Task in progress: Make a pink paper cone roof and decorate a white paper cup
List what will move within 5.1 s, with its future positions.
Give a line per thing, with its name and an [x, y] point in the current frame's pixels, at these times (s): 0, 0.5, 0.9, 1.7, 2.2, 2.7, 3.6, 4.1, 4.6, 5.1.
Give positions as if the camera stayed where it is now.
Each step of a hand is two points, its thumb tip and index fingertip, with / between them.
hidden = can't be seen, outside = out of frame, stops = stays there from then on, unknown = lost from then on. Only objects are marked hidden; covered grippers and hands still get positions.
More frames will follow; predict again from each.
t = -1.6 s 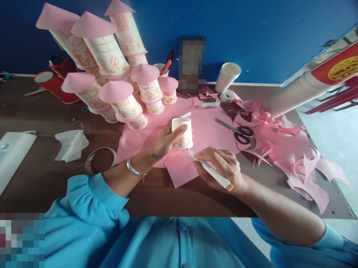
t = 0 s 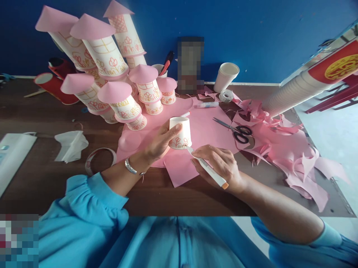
white marker with orange end: [208, 169] [216, 171] [212, 169] [206, 169] [209, 166] [211, 168] [210, 165] [214, 170] [211, 172] [211, 173]
left hand: [180, 124]/[188, 120] [177, 120]/[186, 116] [178, 120]/[185, 116] [187, 128]/[186, 119] [185, 128]/[186, 118] [186, 127]/[188, 117] [184, 128]/[187, 113] [178, 124]/[188, 115] [185, 130]/[189, 117] [186, 129]/[190, 117]

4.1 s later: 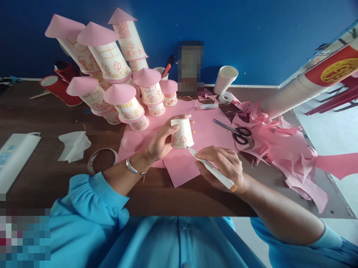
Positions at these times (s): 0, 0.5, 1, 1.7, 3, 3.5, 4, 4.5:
left hand: [178, 125]/[188, 116] [185, 130]/[189, 119] [186, 130]/[190, 118] [185, 130]/[190, 116] [183, 129]/[190, 118] [178, 124]/[188, 115] [183, 128]/[190, 117] [183, 130]/[190, 119]

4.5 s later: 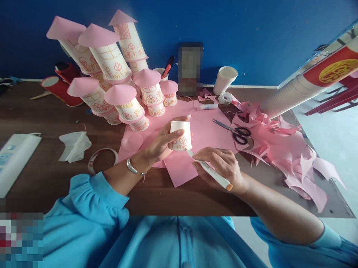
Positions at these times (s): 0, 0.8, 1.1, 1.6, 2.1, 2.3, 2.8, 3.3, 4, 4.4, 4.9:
white paper cup with flower drawings: [180, 136] [183, 134] [183, 134] [183, 134] [182, 134] [182, 135] [182, 135] [187, 132] stops
white marker with orange end: [210, 170] [214, 169] [212, 167] [215, 171] [214, 170] [213, 168] [213, 170] [216, 168] [224, 169] [221, 170] [219, 168]
left hand: [183, 130]/[190, 119] [182, 127]/[188, 114] [182, 128]/[188, 116] [181, 127]/[187, 115] [180, 128]/[189, 116] [181, 127]/[189, 116] [179, 127]/[189, 116] [180, 123]/[188, 115] [190, 148]/[194, 113] [193, 149]/[194, 111] [194, 152]/[193, 111]
right hand: [194, 161]/[194, 162] [199, 158]/[197, 160] [197, 157]/[196, 158] [199, 160]/[197, 161] [198, 160]/[198, 161] [199, 158]/[197, 159] [197, 160]/[195, 160] [200, 158]/[198, 154] [205, 159]/[203, 155] [203, 158]/[202, 158] [203, 156]/[202, 157]

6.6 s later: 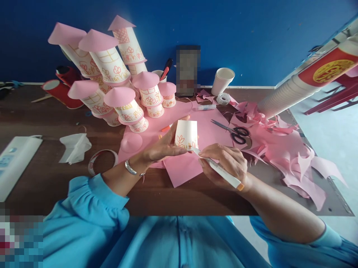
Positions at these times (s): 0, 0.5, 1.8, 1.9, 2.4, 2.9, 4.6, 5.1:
right hand: [202, 157]/[200, 159] [202, 156]/[201, 158] [203, 155]/[202, 159] [203, 155]/[201, 158] [202, 154]/[202, 157] [205, 159]/[203, 161] [204, 161]/[206, 162] [202, 160]/[206, 164]

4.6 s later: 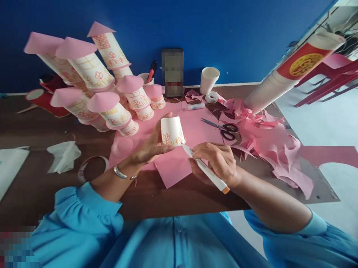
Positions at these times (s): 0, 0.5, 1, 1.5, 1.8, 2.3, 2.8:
left hand: [176, 148]/[172, 112] [177, 152]/[171, 112] [176, 149]/[169, 113] [167, 141]/[172, 115] [174, 145]/[175, 115] [178, 150]/[173, 112] [178, 151]/[176, 113]

